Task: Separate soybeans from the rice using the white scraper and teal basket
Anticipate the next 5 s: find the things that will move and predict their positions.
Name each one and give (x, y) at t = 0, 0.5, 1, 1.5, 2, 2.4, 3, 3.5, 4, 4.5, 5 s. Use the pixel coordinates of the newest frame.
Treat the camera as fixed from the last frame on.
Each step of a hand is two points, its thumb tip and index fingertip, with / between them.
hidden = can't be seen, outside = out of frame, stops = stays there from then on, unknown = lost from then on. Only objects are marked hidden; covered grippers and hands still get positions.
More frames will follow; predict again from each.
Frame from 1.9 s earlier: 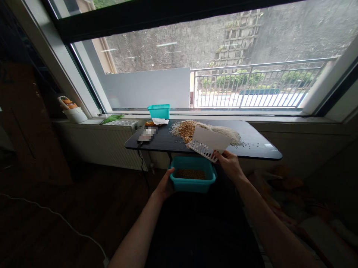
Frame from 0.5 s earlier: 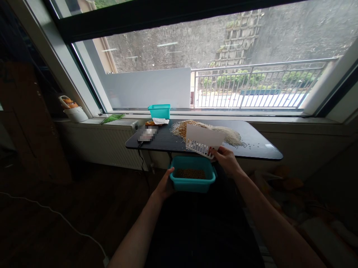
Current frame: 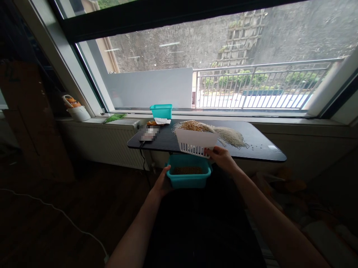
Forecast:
white slotted scraper: (197, 142) (206, 137) (204, 137) (205, 139) (203, 139) (201, 139) (199, 145) (208, 143) (206, 145) (223, 143) (234, 137)
right hand: (205, 149)/(204, 151) (212, 145)/(211, 148) (209, 144)/(209, 148) (211, 146)/(211, 148) (209, 147)/(208, 148) (207, 146)/(206, 148) (208, 152)/(206, 154) (210, 154)/(208, 153) (207, 153)/(205, 154) (223, 151)/(220, 153) (236, 143)/(234, 146)

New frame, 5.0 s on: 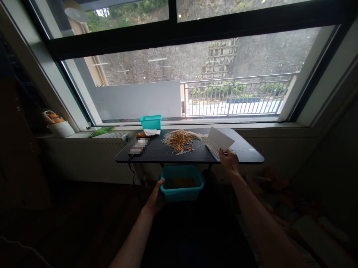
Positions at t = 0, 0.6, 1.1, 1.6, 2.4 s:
white slotted scraper: (219, 143) (217, 139) (220, 144) (209, 135) (196, 139)
left hand: (165, 179)/(171, 178) (165, 179)/(171, 178) (167, 178)/(173, 178) (172, 176)/(179, 177) (169, 174)/(176, 175)
right hand: (220, 148)/(219, 152) (219, 145)/(219, 147) (227, 150)/(227, 151) (214, 142)/(214, 143) (201, 141)/(201, 143)

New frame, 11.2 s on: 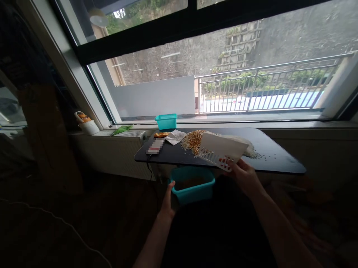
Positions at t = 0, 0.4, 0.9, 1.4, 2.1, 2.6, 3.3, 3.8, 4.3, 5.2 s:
white slotted scraper: (222, 150) (229, 142) (231, 144) (230, 146) (226, 145) (213, 146) (208, 142) (200, 146) (208, 143) (203, 145)
teal plastic basket: (192, 185) (199, 184) (207, 187) (204, 185) (204, 184) (197, 182) (199, 183) stops
left hand: (175, 181)/(182, 182) (182, 177)/(189, 178) (189, 180)/(196, 180) (186, 177)/(193, 179) (186, 178)/(193, 181) (179, 176)/(186, 179) stops
right hand: (228, 159)/(227, 156) (236, 147)/(234, 148) (238, 148)/(237, 149) (238, 148)/(236, 149) (235, 149)/(233, 149) (225, 150)/(224, 151) (217, 147)/(216, 149) (210, 150)/(210, 150) (217, 147)/(217, 149) (212, 147)/(212, 149)

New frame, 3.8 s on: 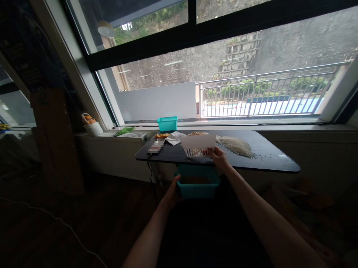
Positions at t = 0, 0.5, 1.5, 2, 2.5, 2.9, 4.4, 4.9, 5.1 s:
white slotted scraper: (198, 145) (206, 143) (201, 144) (203, 142) (195, 144) (189, 145) (170, 143) (197, 148) (202, 143)
teal plastic basket: (197, 182) (197, 181) (198, 182) (198, 182) (197, 181) (188, 179) (169, 178) (191, 182) (191, 182)
left hand: (179, 175)/(185, 178) (179, 175)/(185, 178) (180, 174)/(186, 178) (180, 175)/(186, 178) (178, 174)/(185, 177) (171, 171)/(178, 174) (151, 168)/(159, 174) (172, 168)/(180, 175) (172, 168)/(180, 175)
right hand: (208, 148)/(207, 150) (214, 146)/(215, 148) (209, 146)/(210, 148) (211, 145)/(211, 148) unknown

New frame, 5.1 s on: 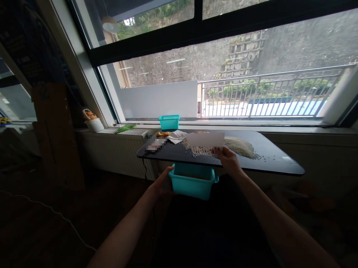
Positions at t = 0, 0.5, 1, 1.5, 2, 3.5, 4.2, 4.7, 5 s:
white slotted scraper: (205, 143) (200, 143) (198, 149) (208, 141) (207, 141) (205, 142) (204, 142) stops
teal plastic basket: (192, 182) (193, 182) (193, 181) (199, 183) stops
left hand: (173, 166)/(181, 173) (174, 167)/(181, 174) (174, 166)/(182, 173) (181, 174)/(187, 178) stops

